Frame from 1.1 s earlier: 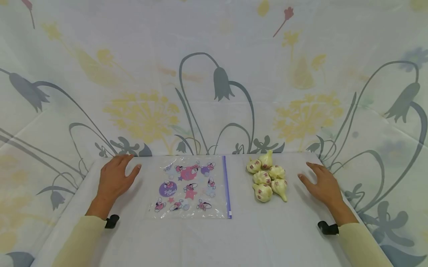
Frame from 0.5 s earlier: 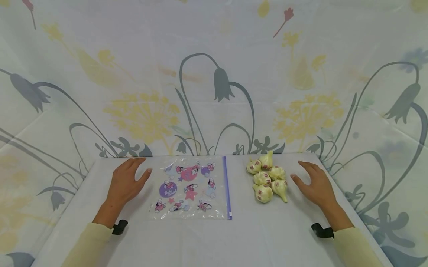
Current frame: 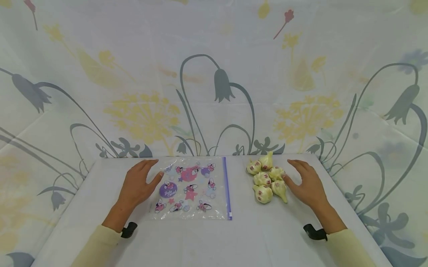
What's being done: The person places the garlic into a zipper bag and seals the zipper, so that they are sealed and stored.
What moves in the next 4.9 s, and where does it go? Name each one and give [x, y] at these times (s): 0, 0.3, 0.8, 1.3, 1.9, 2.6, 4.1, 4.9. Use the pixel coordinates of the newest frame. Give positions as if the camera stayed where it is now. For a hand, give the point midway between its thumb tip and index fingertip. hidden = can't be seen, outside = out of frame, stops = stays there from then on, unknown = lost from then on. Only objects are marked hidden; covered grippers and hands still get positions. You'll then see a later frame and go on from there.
left hand: [162, 167] [169, 168] [178, 171] [191, 177] [210, 193] [219, 201] [217, 202] [228, 199]
right hand: [286, 168] [279, 168] [271, 167] [260, 167] [246, 171] [233, 172] [230, 183] [231, 184]

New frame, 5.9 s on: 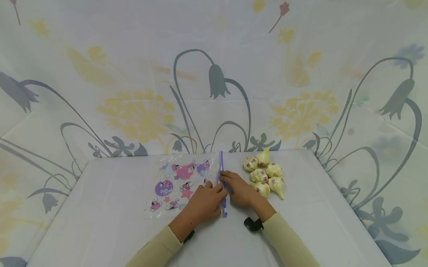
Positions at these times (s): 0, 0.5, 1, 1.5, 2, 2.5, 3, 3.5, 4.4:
right hand: [229, 183] [228, 183] [229, 183] [227, 184] [228, 185] [239, 183] [263, 177] [273, 176] [275, 184]

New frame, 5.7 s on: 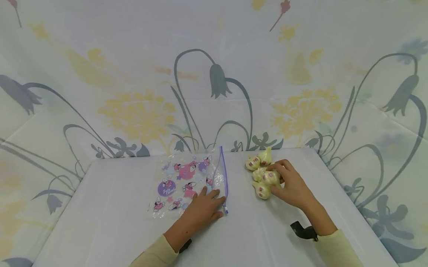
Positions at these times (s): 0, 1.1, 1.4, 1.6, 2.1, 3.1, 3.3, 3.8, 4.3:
garlic bulb: [272, 178] [241, 177] [234, 177] [230, 178] [221, 180] [214, 171] [212, 170] [206, 167] [204, 165]
right hand: [270, 177] [241, 177] [234, 177] [231, 177] [226, 177] [219, 169] [217, 170] stops

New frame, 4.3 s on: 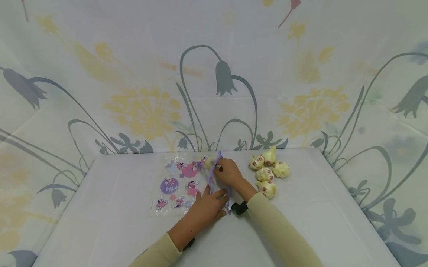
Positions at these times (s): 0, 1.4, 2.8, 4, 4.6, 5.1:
garlic bulb: [268, 189] hidden [268, 190] [251, 186] [239, 182] [234, 178]
right hand: [217, 170] [245, 178] [267, 189] [251, 185] [240, 182] [234, 177]

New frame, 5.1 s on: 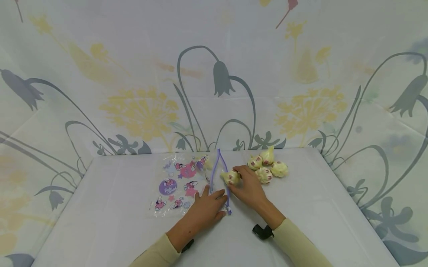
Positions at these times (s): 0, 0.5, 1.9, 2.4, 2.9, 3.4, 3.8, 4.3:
garlic bulb: [204, 164] [204, 164] [197, 164] stops
garlic bulb: [232, 178] [227, 174] [210, 168] [208, 165] stops
right hand: [233, 177] [227, 171] [216, 167] stops

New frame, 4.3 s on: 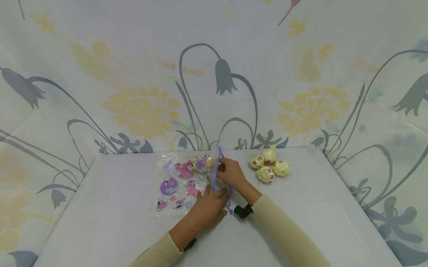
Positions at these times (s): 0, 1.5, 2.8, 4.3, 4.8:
garlic bulb: [265, 174] [265, 174] [258, 178] [234, 175] [227, 174]
right hand: [218, 167] [257, 172] [258, 177] [233, 174] [228, 172]

